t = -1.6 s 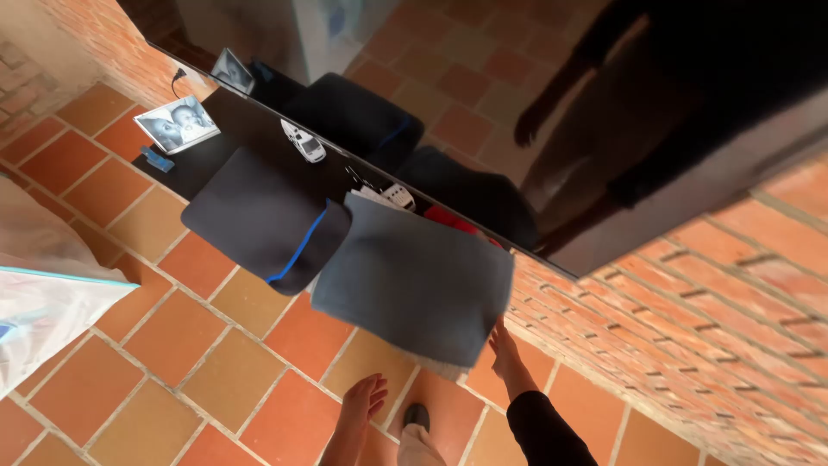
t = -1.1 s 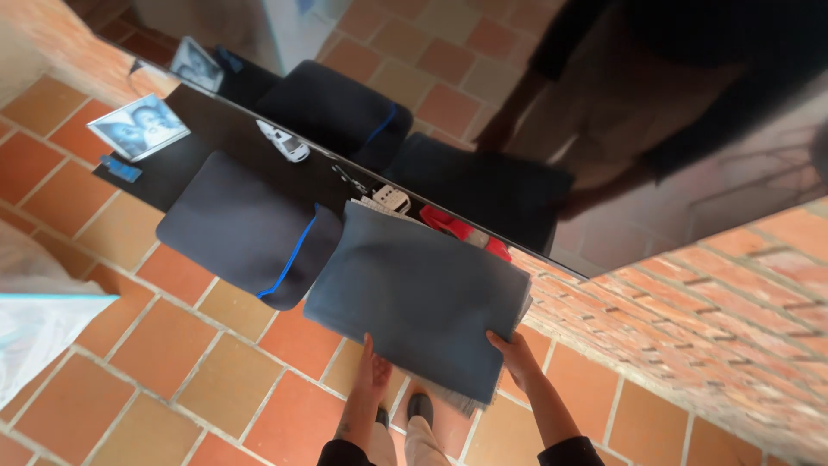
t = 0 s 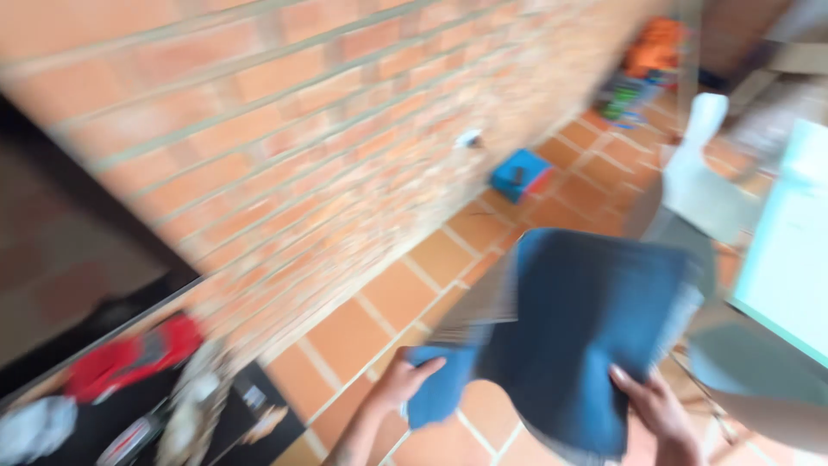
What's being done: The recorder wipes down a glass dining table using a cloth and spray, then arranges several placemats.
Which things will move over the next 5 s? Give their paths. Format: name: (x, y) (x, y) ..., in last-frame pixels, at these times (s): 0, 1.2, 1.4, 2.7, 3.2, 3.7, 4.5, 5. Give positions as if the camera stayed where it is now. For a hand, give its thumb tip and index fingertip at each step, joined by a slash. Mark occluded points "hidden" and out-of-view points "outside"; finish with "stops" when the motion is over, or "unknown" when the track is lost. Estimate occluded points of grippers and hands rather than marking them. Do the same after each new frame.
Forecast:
dark blue placemat: (582, 330) (700, 347) (719, 328) (768, 250) (750, 213) (750, 163) (757, 166) (757, 166)
gray woven placemat: hidden hidden hidden (653, 344) (625, 317) (625, 317) (625, 317) (647, 322)
left hand: (441, 362)/(446, 354) (622, 280)/(614, 266) (632, 280)/(614, 275) (700, 282)/(687, 255) (698, 309)/(665, 275) unknown
right hand: (602, 372)/(595, 370) (789, 431)/(798, 429) (804, 394)/(818, 393) (773, 288)/(775, 273) (714, 243)/(714, 236) (722, 184)/(721, 179) (707, 244)/(704, 238) (708, 277)/(708, 273)

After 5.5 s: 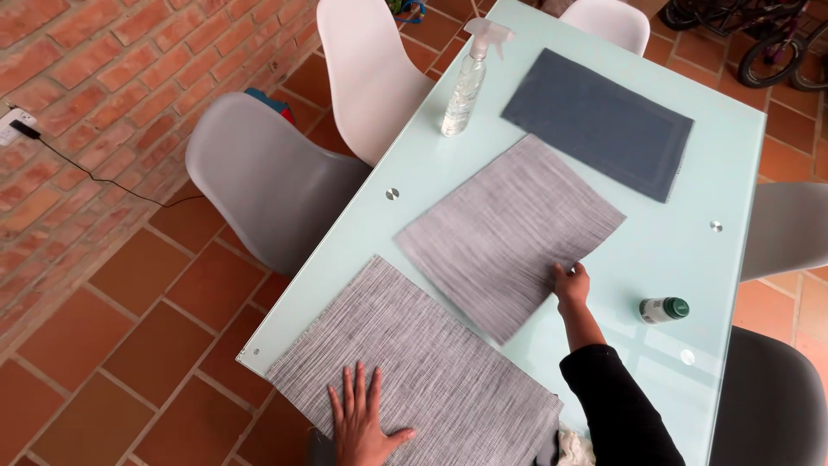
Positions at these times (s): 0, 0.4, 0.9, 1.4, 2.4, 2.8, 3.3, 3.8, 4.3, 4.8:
gray woven placemat: (514, 236) (505, 220) (477, 197) (473, 189) stops
gray woven placemat: (414, 375) (414, 375) (414, 375) (408, 371) (472, 322) (581, 357) (640, 327) (651, 352) (666, 327) (686, 307)
small green-capped bottle: (662, 309) (662, 309) (662, 309) (662, 309) (662, 309) (634, 275) (688, 372) (746, 438) (747, 396) (702, 332)
left hand: (414, 429)/(371, 367) (416, 424)/(370, 365) (417, 416)/(367, 356) (412, 418)/(368, 366) (414, 328)/(413, 315) (519, 375)/(526, 350) (617, 302)/(606, 290) (659, 405)/(627, 362) (634, 398)/(632, 337) (506, 273)/(485, 250)
right hand: (553, 260)/(571, 257) (449, 271)/(477, 234) (437, 269)/(456, 225) (604, 414)/(625, 392) (644, 386)/(662, 368) (621, 286)/(655, 253) (688, 378)/(708, 358) (756, 445)/(761, 418) (763, 411)/(756, 378) (702, 337)/(714, 309)

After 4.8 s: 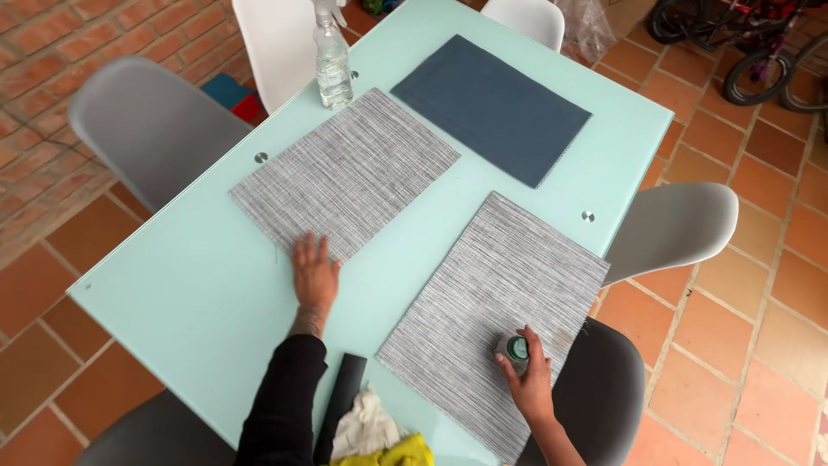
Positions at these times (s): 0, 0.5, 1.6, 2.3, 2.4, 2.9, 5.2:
dark blue placemat: (493, 109) (493, 109) (493, 109) (493, 109) (493, 109) (493, 109) (544, 127)
gray woven placemat: (347, 177) (349, 173) (341, 196) stops
gray woven placemat: (495, 321) (484, 287) (483, 302) stops
small green-capped bottle: (514, 349) (502, 315) (508, 313) (430, 423) (413, 402) stops
yellow cloth: (395, 454) (395, 454) (395, 454) (372, 465) outside outside hidden
white rag: (365, 426) (365, 426) (365, 426) (346, 442) (341, 446) outside (471, 319)
left hand: (344, 261)/(325, 235) (354, 262)/(313, 232) (364, 282)/(328, 242) (376, 461)/(349, 433) (382, 462)/(351, 429) outside (639, 170)/(611, 167)
right hand: (500, 353)/(521, 328) (485, 322)/(509, 299) (488, 314)/(517, 298) (429, 457)/(435, 409) (431, 461)/(437, 412) outside unknown

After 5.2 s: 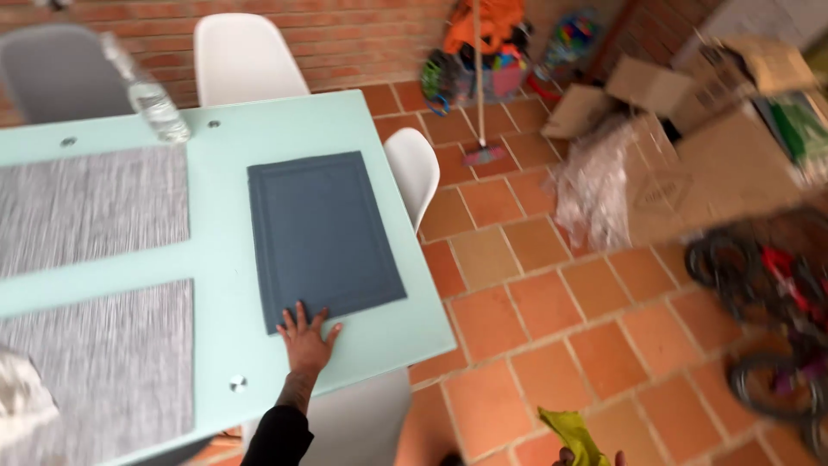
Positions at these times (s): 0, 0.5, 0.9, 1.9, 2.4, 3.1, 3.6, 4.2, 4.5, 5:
dark blue placemat: (323, 238) (325, 219) (306, 224) stops
yellow cloth: hidden (497, 278) (391, 200) (328, 229) (276, 243) (209, 186) stops
clear spray bottle: (153, 104) (153, 104) (153, 104) (153, 104) (153, 104) (153, 104) (149, 98) (362, 107) (405, 151) (422, 159)
left hand: (343, 324)/(327, 305) (364, 279)/(332, 272) (377, 256)/(316, 255) (356, 259)/(287, 267) (333, 262)/(261, 271) (338, 279)/(264, 290) (342, 280)/(269, 294) (358, 249)/(307, 255) (428, 167)/(396, 170) (434, 159)/(426, 165)

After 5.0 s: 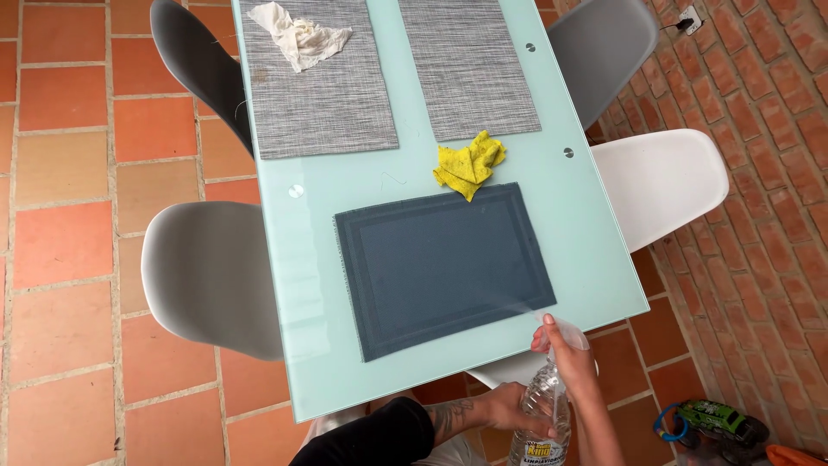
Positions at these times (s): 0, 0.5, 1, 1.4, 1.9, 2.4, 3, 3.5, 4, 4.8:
yellow cloth: (468, 164) (468, 164) (468, 164) (468, 164) (468, 164) (468, 164) (384, 158) (492, 184) (454, 232) (487, 200)
clear spray bottle: (546, 412) (492, 395) (549, 391) (587, 225) (566, 119) (559, 130) stops
left hand: (551, 435)/(549, 421) (503, 407)/(498, 393) (404, 351)/(403, 328) (347, 292)/(331, 262) (355, 261)/(327, 209) (342, 264)/(327, 193) (337, 259)/(326, 188) (331, 260)/(324, 187) stops
right hand: (544, 321)/(534, 332) (484, 300)/(481, 304) (542, 305)/(536, 311) (621, 188)/(622, 182) (594, 96)/(611, 88) (509, 191)/(508, 185) (393, 178)/(387, 152) (486, 201)/(491, 177) (450, 254)/(454, 223) (479, 219)/(484, 194)

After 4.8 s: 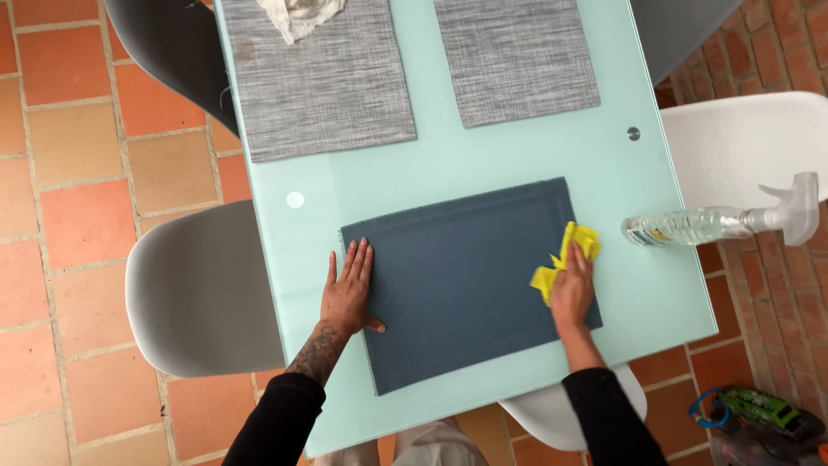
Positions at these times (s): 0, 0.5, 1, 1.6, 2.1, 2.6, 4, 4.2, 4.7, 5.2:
dark blue placemat: (471, 283) (471, 283) (471, 283) (471, 283) (471, 283) (471, 283) (478, 261) (525, 194) (495, 304) (504, 304)
yellow cloth: (567, 259) (522, 209) (402, 297) (400, 276) (462, 223) (553, 259) (570, 190) (696, 211) (608, 348) (458, 293)
left hand: (380, 338)/(368, 248) (383, 339)/(368, 249) (382, 333)/(368, 248) (381, 339)/(364, 248) (380, 341)/(364, 251) (380, 345)/(365, 255) (365, 248)/(351, 246) (373, 291)/(360, 300) (423, 408)/(423, 407) (430, 365)/(414, 290)
right hand: (552, 276)/(559, 246) (513, 225)/(518, 193) (415, 320)/(403, 289) (416, 292)/(405, 267) (465, 245)/(461, 216) (532, 277)/(540, 248) (561, 178)/(572, 162) (709, 197)/(718, 178) (612, 336)/(618, 312) (485, 303)/(478, 286)

